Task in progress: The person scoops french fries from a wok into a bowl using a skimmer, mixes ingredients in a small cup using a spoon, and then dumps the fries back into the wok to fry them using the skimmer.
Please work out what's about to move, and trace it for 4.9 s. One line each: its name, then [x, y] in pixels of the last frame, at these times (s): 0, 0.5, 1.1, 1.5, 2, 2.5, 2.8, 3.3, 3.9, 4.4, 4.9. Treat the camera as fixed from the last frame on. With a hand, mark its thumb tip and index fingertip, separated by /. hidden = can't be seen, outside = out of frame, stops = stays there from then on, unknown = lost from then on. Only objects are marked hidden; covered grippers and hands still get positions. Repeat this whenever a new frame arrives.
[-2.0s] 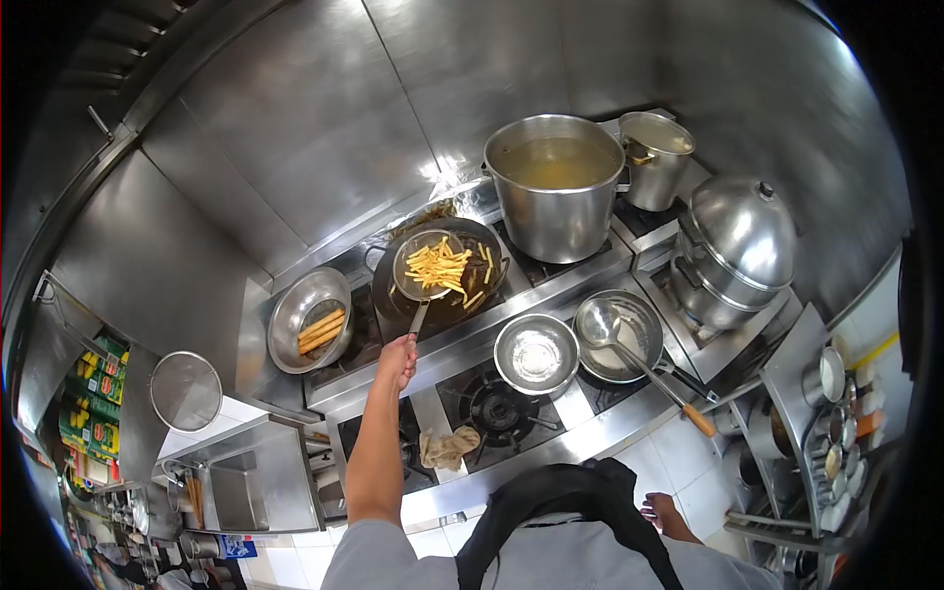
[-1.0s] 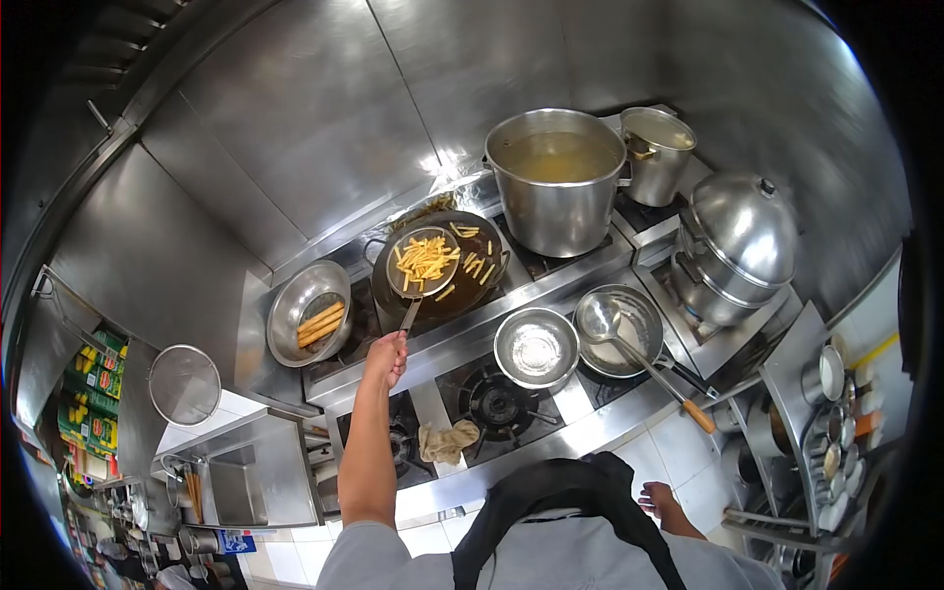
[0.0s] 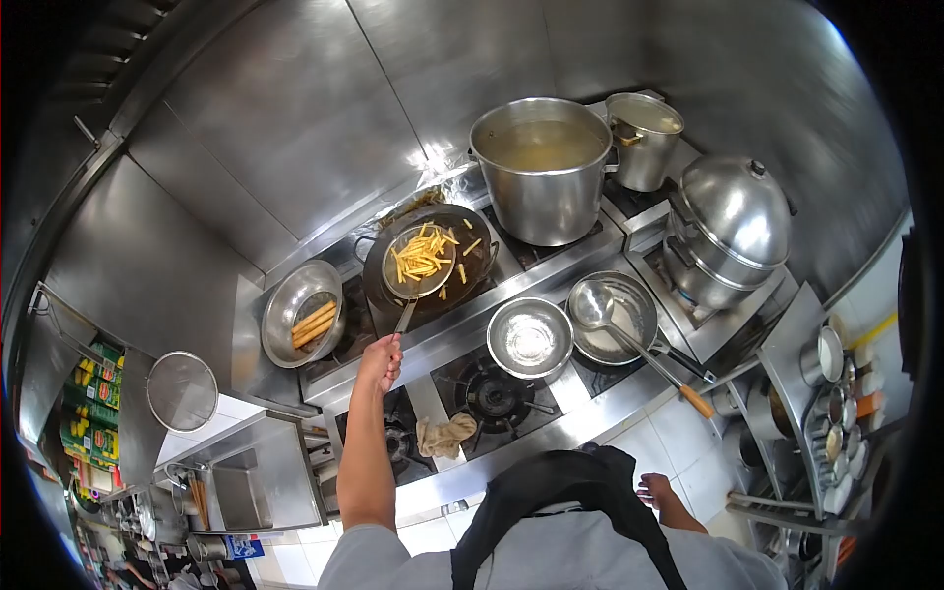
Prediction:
metal mesh skimmer: [419, 261] [439, 261] [521, 318] [510, 313] [417, 249] [383, 246] [410, 232] [374, 249] [426, 273] [426, 253] [438, 247]
larger batch of french fries: [422, 254] [438, 254] [532, 336] [537, 343] stops
smaller batch of french fries: [465, 258] [465, 258] [465, 258] [465, 258] [465, 258] [465, 258] [465, 258] [465, 258] [423, 256] [418, 252] [432, 246]
left hand: [397, 340]/[399, 331] [396, 368]/[397, 352] [457, 415]/[459, 385] [442, 419]/[447, 387] [393, 372]/[391, 349] [372, 310]/[370, 299] [374, 297]/[373, 281] [322, 294]/[327, 287] [378, 331]/[383, 328] [391, 303]/[390, 308] [398, 313]/[401, 306]
right hand: [643, 474]/[639, 474] [637, 457]/[634, 455] [641, 472]/[640, 473] [642, 478]/[639, 479] [644, 471]/[641, 471] [647, 476]/[642, 476] stops

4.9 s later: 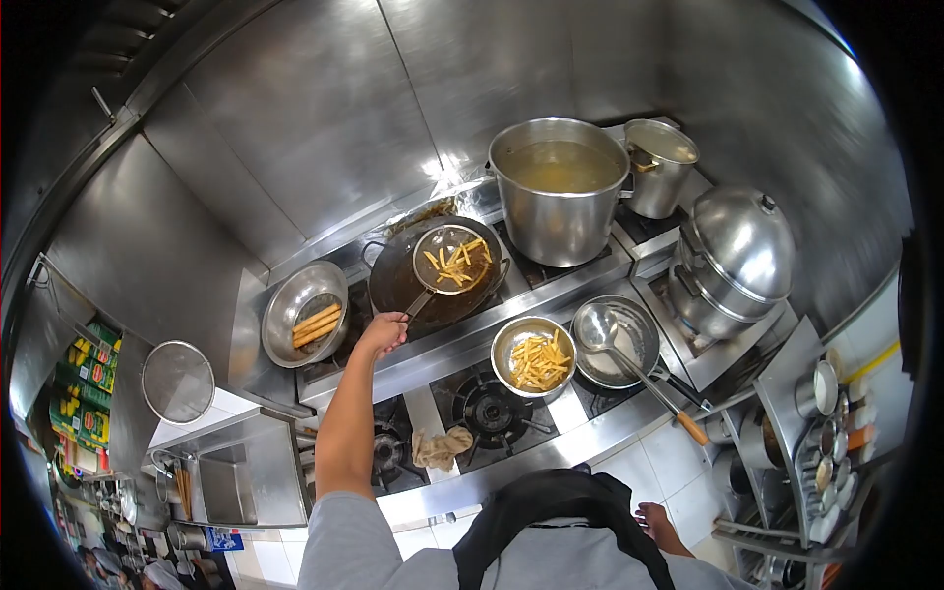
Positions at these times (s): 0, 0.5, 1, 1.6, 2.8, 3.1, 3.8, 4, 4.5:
metal mesh skimmer: [450, 260] [445, 256] [418, 251] [403, 272] [397, 270] [390, 254] [419, 279] [459, 292] [520, 329]
smaller batch of french fries: [456, 261] [450, 258] [436, 247] [471, 282] [467, 278] [459, 260] [445, 277] [491, 292] hidden
left hand: [405, 323]/[408, 316] [399, 333]/[404, 326] [389, 340]/[393, 328] [391, 360]/[395, 349] [388, 355]/[392, 349] [385, 359]/[388, 347] [403, 384]/[402, 370] [430, 412]/[428, 394] [463, 451]/[468, 425]
right hand: [641, 502]/[637, 502] [640, 498]/[637, 497] [614, 492]/[616, 495] [527, 477]/[533, 473] [534, 475]/[534, 473] [551, 480]/[561, 477] [613, 510]/[609, 512] [623, 509]/[616, 512] [623, 506]/[616, 509]

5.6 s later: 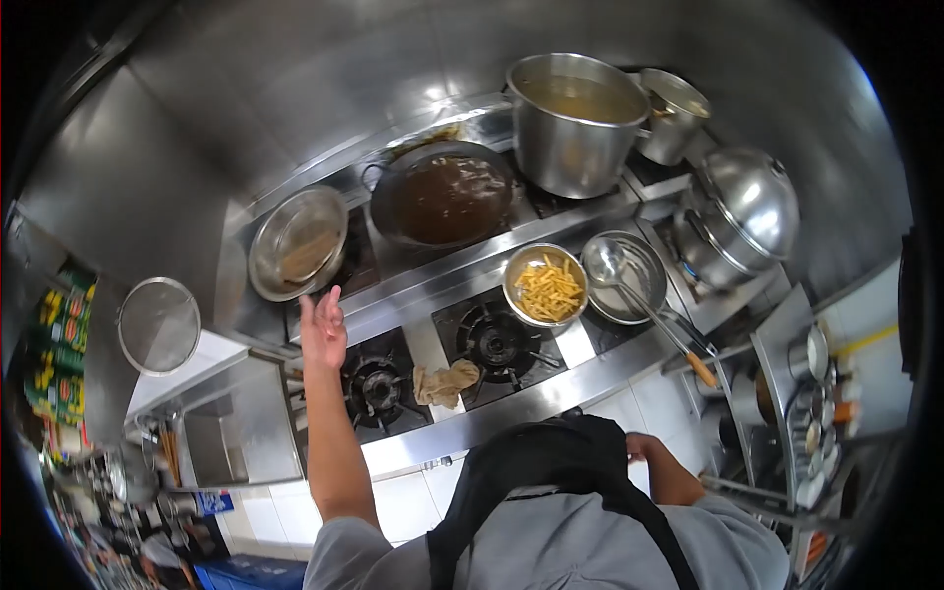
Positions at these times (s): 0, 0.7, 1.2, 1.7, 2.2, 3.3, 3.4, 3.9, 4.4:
steel mixing bowl: [544, 285] [543, 281] [539, 263] [531, 269] [533, 273] [534, 277] [531, 265] [539, 289] [543, 283]
larger batch of french fries: [549, 288] [548, 284] [539, 271] [526, 272] [523, 268] [533, 286] [529, 274] [536, 292] [540, 287]
left hand: [317, 294]/[332, 289] [519, 300]/[521, 311] [520, 291]/[526, 304] [513, 295]/[519, 309] [510, 294]/[514, 308] [520, 299]/[525, 311] [518, 291]/[522, 304] [530, 305]/[536, 322] [534, 464]/[526, 468]
right hand: [610, 444]/[606, 444] [585, 345]/[582, 348] [606, 356]/[605, 359] [610, 362]/[608, 364] [619, 364]/[617, 366] [624, 371]/[622, 372] [626, 370]/[624, 371] [621, 378]/[619, 380] [620, 409]/[618, 420]

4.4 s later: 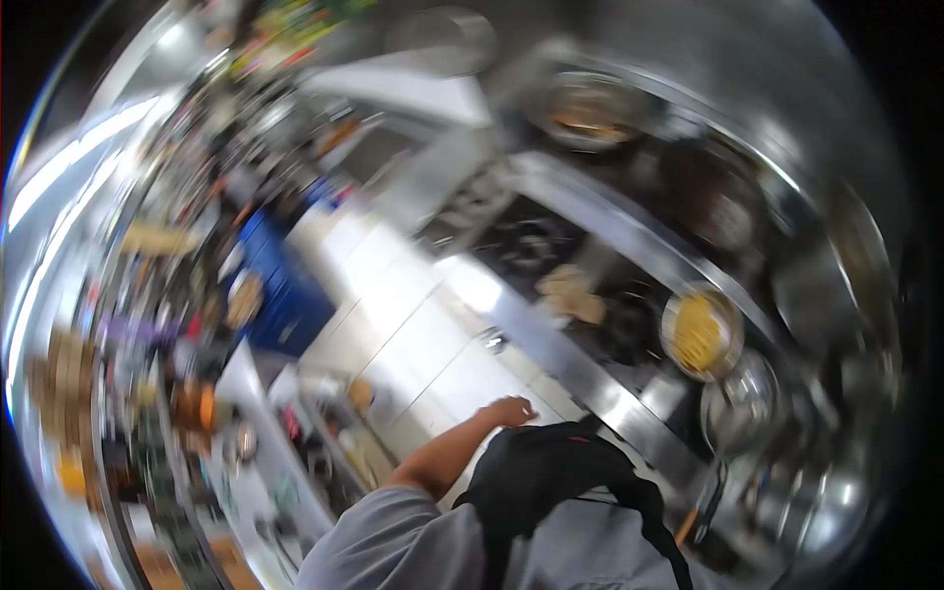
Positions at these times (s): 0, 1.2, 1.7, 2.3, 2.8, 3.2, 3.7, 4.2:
left hand: [539, 415]/[531, 412] [434, 543]/[460, 546] [377, 499]/[394, 511] [331, 490]/[334, 493] [306, 506]/[296, 511] stops
right hand: [620, 472]/[608, 477] [438, 429]/[449, 430] [400, 383]/[403, 380] [401, 384]/[376, 381] [339, 404]/[321, 403] [325, 406]/[316, 408] [334, 407]/[322, 414] [347, 406]/[333, 407]

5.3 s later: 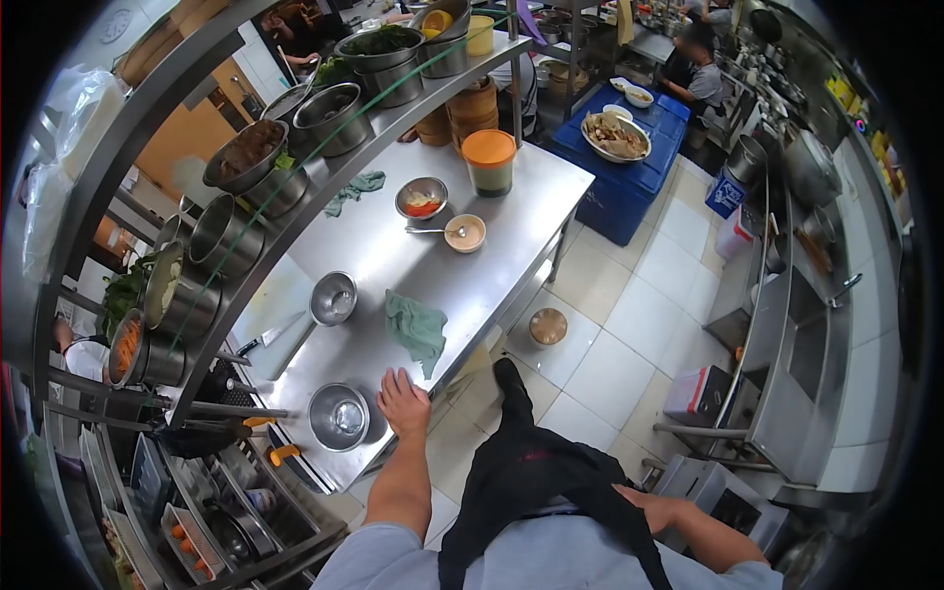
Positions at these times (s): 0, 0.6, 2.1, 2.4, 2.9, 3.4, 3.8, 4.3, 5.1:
small cup of sauce: [465, 233] [465, 233] [465, 233] [465, 233] [465, 233] [465, 233] [465, 233] [459, 238] [420, 303]
small metal sauce spoon: [434, 230] [434, 230] [434, 230] [434, 230] [434, 230] [434, 230] [435, 232] [417, 258] [387, 307]
left hand: [414, 384]/[400, 368] [414, 385]/[399, 368] [414, 385]/[400, 367] [414, 385]/[401, 367] [414, 385]/[400, 367] [412, 400]/[401, 381] [445, 572]/[440, 568] [455, 583]/[453, 580] outside

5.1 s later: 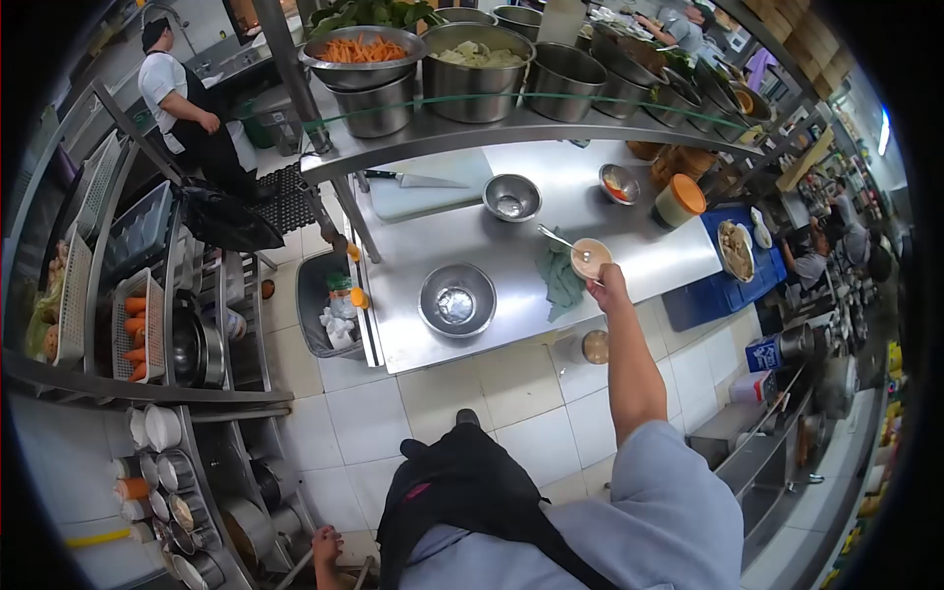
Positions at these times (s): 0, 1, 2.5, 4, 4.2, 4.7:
small cup of sauce: [590, 260] [256, 338] [177, 396] [168, 417] [165, 425] [159, 443]
small metal sauce spoon: [563, 242] [238, 338] [175, 411] [168, 436] [164, 449] [157, 470]
long metal seasoning spoon: hidden [166, 528] [141, 487] [140, 484] [129, 487] [119, 467]
left hand: [329, 524]/[333, 524] [160, 538]/[163, 536] [135, 487]/[138, 485] [130, 491]/[136, 488] [121, 496]/[125, 492] [110, 474]/[117, 471]
right hand: [600, 261]/[595, 256] [262, 348]/[262, 330] [174, 401]/[176, 376] [168, 420]/[166, 396] [164, 427]/[163, 404] [162, 441]/[160, 424]

